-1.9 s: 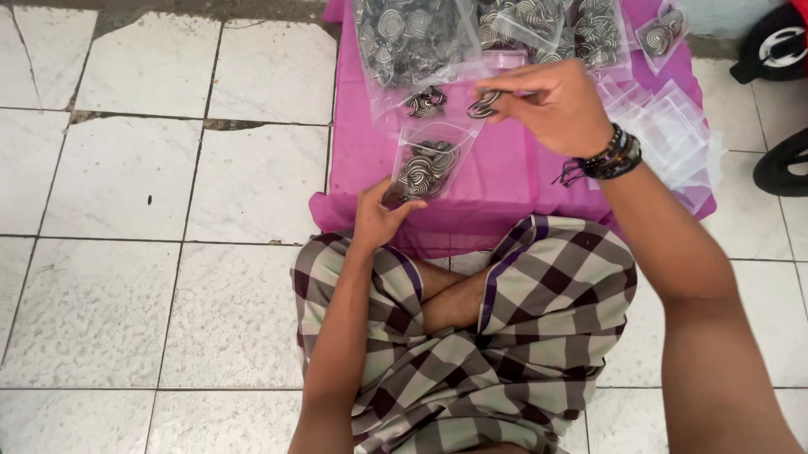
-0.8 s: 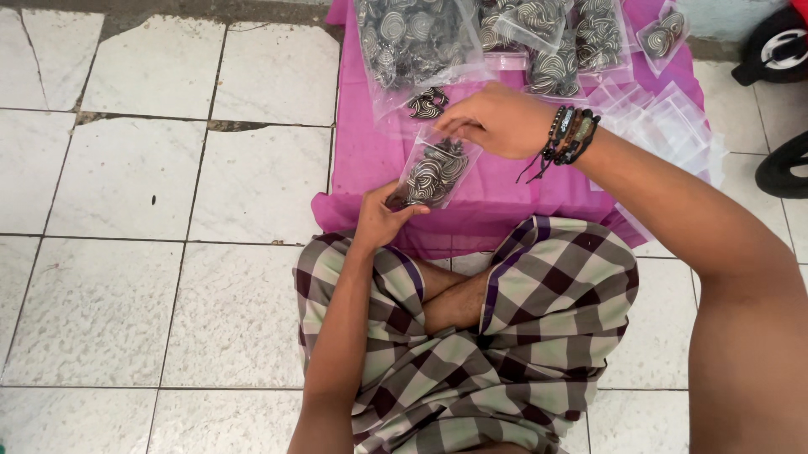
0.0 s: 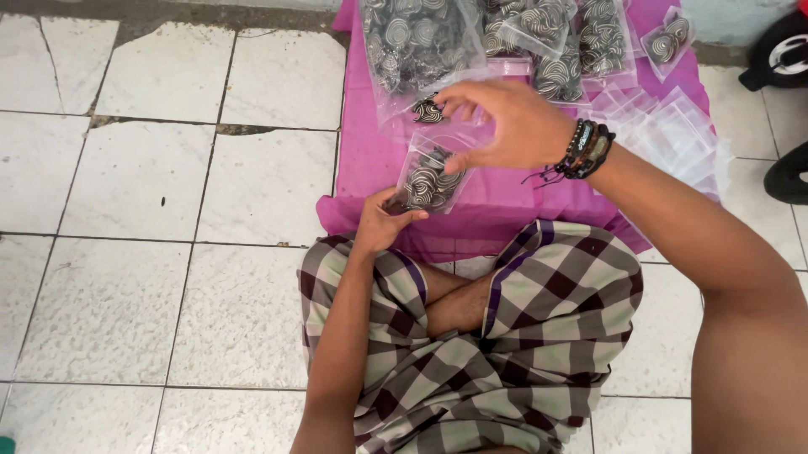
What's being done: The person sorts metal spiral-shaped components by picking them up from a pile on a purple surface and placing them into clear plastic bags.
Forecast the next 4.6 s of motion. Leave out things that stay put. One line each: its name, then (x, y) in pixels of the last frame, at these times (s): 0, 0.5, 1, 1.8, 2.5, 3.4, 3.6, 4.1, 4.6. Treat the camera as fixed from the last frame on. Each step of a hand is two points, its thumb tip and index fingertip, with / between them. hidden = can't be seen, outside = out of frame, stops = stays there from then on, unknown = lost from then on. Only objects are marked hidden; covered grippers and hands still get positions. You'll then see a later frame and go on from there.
small clear zip bag filled with spirals: (432, 178) (437, 179) (451, 182) (448, 195) (446, 202) (439, 208) (440, 208) (446, 214) (459, 231)
left hand: (432, 214)/(422, 197) (426, 221)/(420, 194) (460, 159)/(447, 137) (434, 159)/(421, 161) (463, 189)/(450, 180) (465, 186)/(452, 180) (468, 185)/(456, 179) (465, 197)/(458, 192) (480, 217)/(477, 209)
right hand: (446, 173)/(441, 102) (457, 164)/(452, 139) (469, 159)/(470, 143) (452, 159)/(456, 151) (463, 185)/(460, 176) (478, 190)/(473, 169) (476, 193)/(474, 157) (482, 202)/(486, 176) (488, 223)/(497, 194)

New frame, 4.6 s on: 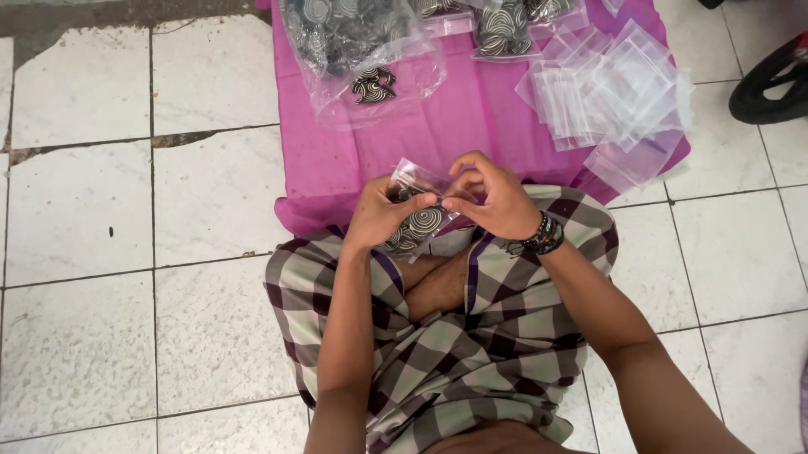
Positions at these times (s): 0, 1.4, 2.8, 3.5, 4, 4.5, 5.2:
small clear zip bag filled with spirals: (417, 217) (430, 227) (425, 232) (421, 232) (426, 235) (423, 227) (419, 224)
left hand: (435, 200)/(432, 191) (446, 204)/(436, 184) (448, 211)/(432, 183) (431, 204)/(426, 194) (438, 201)/(435, 195) (433, 191)/(430, 188) (425, 185)/(421, 182)
right hand: (447, 203)/(451, 171) (448, 207)/(462, 193) (457, 229)/(465, 203) (437, 212)/(449, 197) (436, 206)/(452, 198) (451, 219)/(464, 204) (459, 229)/(469, 210)

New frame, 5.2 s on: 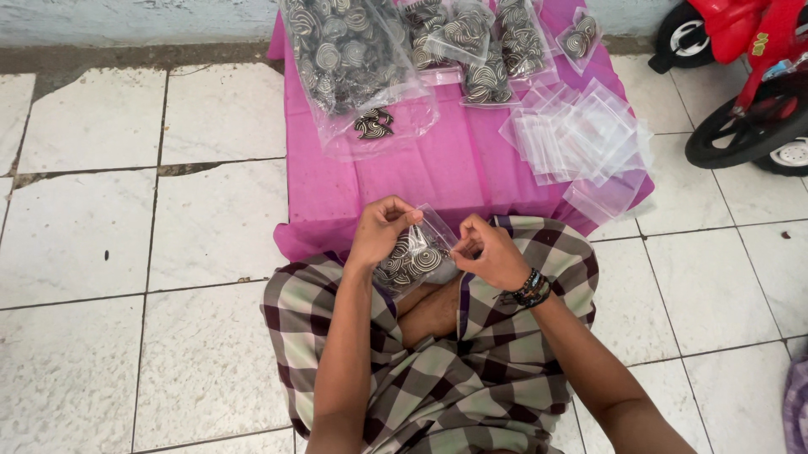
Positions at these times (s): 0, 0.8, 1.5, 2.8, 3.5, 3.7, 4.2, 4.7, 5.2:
small clear zip bag filled with spirals: (415, 253) (433, 218) (530, 148) (500, 45) stops
empty clear zip bag: hidden hidden hidden hidden hidden (622, 142) (618, 138) (615, 136) (622, 117)
left hand: (422, 214)/(418, 212) (717, 369)/(791, 335) (491, 168)/(515, 142) (350, 188)/(348, 181) (349, 190)/(347, 182) (348, 190)/(346, 183) (349, 192)/(346, 185) (350, 193)/(348, 186) (352, 186)/(354, 186)
right hand: (453, 256)/(463, 238) (472, 223)/(472, 206) (550, 166)/(562, 170) (539, 161)/(560, 132) (598, 163)/(615, 147) (604, 166)/(606, 150) (604, 167)/(602, 156) (599, 171)/(599, 153) (635, 148)/(621, 131)

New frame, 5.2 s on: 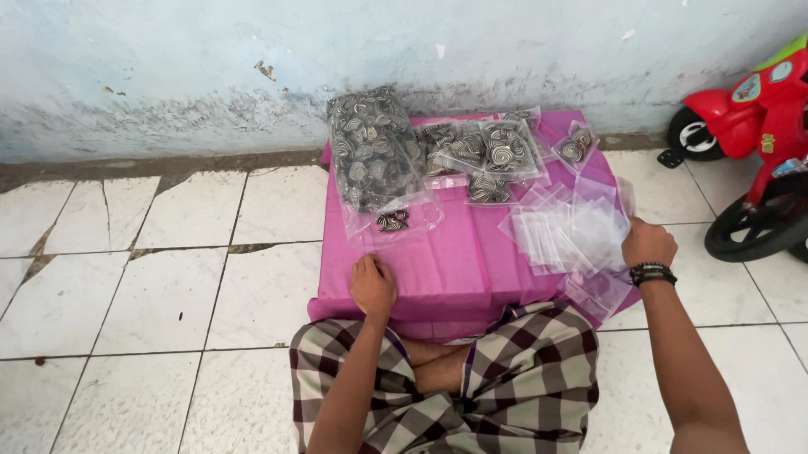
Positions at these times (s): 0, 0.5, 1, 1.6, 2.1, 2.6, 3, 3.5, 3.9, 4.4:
empty clear zip bag: (625, 208) (445, 256) (456, 277) (459, 273) (459, 278) (439, 306) (441, 308) (446, 304) (452, 322) (443, 265)
left hand: (377, 264)/(378, 265) (390, 249)/(403, 257) (424, 279)/(425, 276) (439, 294)/(433, 281) (437, 294)/(426, 268) (423, 287)/(438, 276) (423, 286)/(432, 288) (439, 305)/(432, 300) (421, 319)/(429, 318) (392, 281)/(401, 281)
right hand: (641, 237)/(627, 220) (472, 270)/(458, 268) (416, 313)/(419, 277) (446, 305)/(439, 278) (444, 292)/(436, 284) (428, 342)/(435, 271) (430, 340)/(428, 276) (441, 325)/(440, 276) (433, 334)/(433, 293) (465, 299)/(500, 262)

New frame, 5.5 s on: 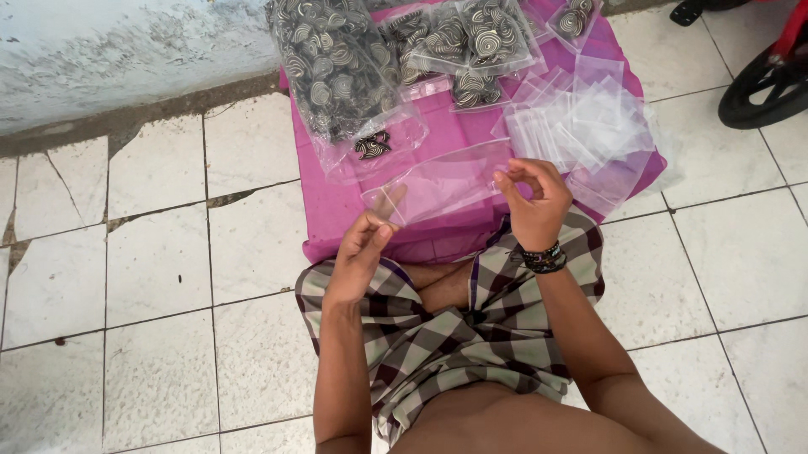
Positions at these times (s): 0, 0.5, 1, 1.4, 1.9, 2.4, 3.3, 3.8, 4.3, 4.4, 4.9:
empty clear zip bag: (439, 183) (442, 181) (439, 176) (442, 176) (431, 170) (440, 179) (437, 180) (433, 185) (428, 194) stops
left hand: (390, 222)/(394, 231) (387, 229)/(390, 234) (390, 226)/(394, 232) (396, 229)/(398, 235) (387, 228)/(385, 225) (412, 234)/(383, 204) (415, 238)/(392, 210) (413, 240)/(384, 207) (411, 247)/(387, 230) (410, 247)/(387, 228) (395, 236)/(396, 232)
right hand: (494, 172)/(510, 162) (497, 165)/(506, 155) (493, 164)/(505, 153) (491, 156)/(505, 157) (492, 154)/(497, 149) (497, 164)/(511, 146) (495, 152)/(502, 142) (486, 157)/(495, 142) (470, 164)/(485, 160) (472, 159)/(479, 159) (483, 171)/(481, 167)

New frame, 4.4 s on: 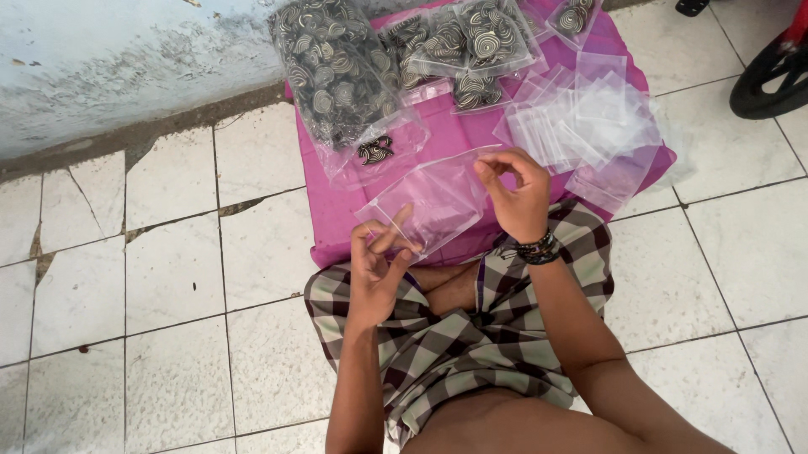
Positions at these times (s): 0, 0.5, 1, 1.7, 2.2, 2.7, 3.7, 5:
empty clear zip bag: (429, 199) (429, 201) (432, 205) (442, 198) (454, 198) (456, 223) (375, 242) (389, 242)
left hand: (412, 250)/(389, 232) (398, 240)/(399, 236) (393, 246)/(399, 238) (422, 263)/(417, 212) (435, 287)/(423, 210) (477, 284)/(448, 213) (395, 231)/(360, 208) (403, 213)/(384, 205)
right hand: (472, 161)/(479, 161) (484, 172)/(483, 168) (495, 187)/(493, 185) (496, 184)/(501, 185) (514, 177)/(514, 177) (435, 260)/(430, 196) (417, 273)/(382, 203) (383, 156)/(388, 152)

